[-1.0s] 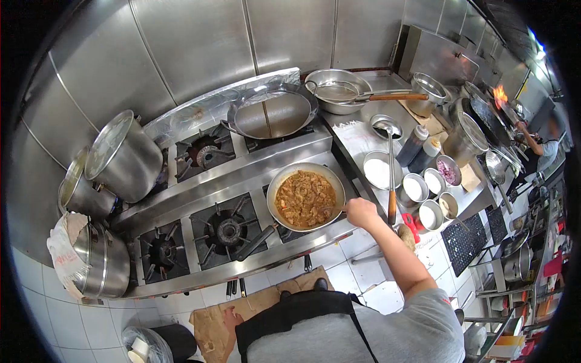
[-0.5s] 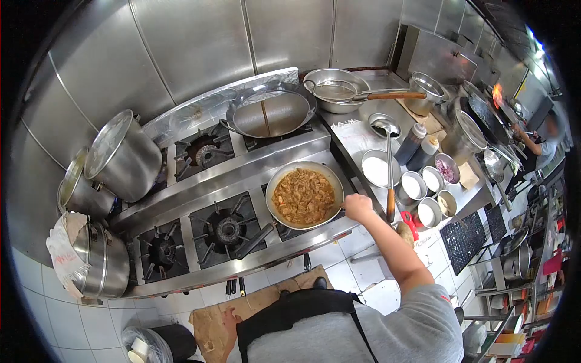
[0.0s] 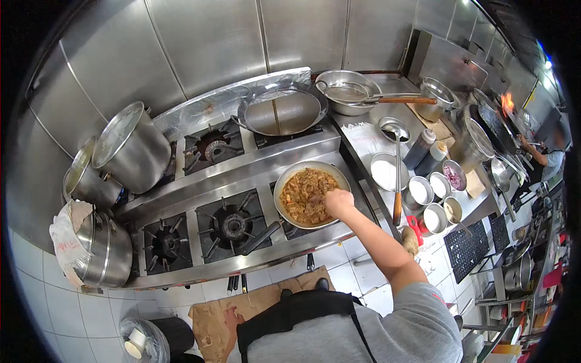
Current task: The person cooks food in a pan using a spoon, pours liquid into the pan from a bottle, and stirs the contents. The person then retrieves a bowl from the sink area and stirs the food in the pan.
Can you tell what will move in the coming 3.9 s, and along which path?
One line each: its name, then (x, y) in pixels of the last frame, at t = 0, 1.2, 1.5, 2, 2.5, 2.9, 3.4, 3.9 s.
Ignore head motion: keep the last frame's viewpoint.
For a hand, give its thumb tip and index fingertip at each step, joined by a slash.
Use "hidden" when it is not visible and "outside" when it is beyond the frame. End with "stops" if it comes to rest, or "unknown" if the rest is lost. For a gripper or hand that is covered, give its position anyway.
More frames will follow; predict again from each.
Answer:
metal spoon: (321, 198) (321, 173) (320, 175) (322, 200) (327, 214) (314, 213) stops
right hand: (328, 203)/(329, 204) (329, 185)/(330, 184) (329, 181)/(330, 181) (334, 207)/(335, 205) (344, 217)/(338, 216) (327, 218)/(321, 215) (330, 217)/(330, 217) (329, 216)/(326, 219)

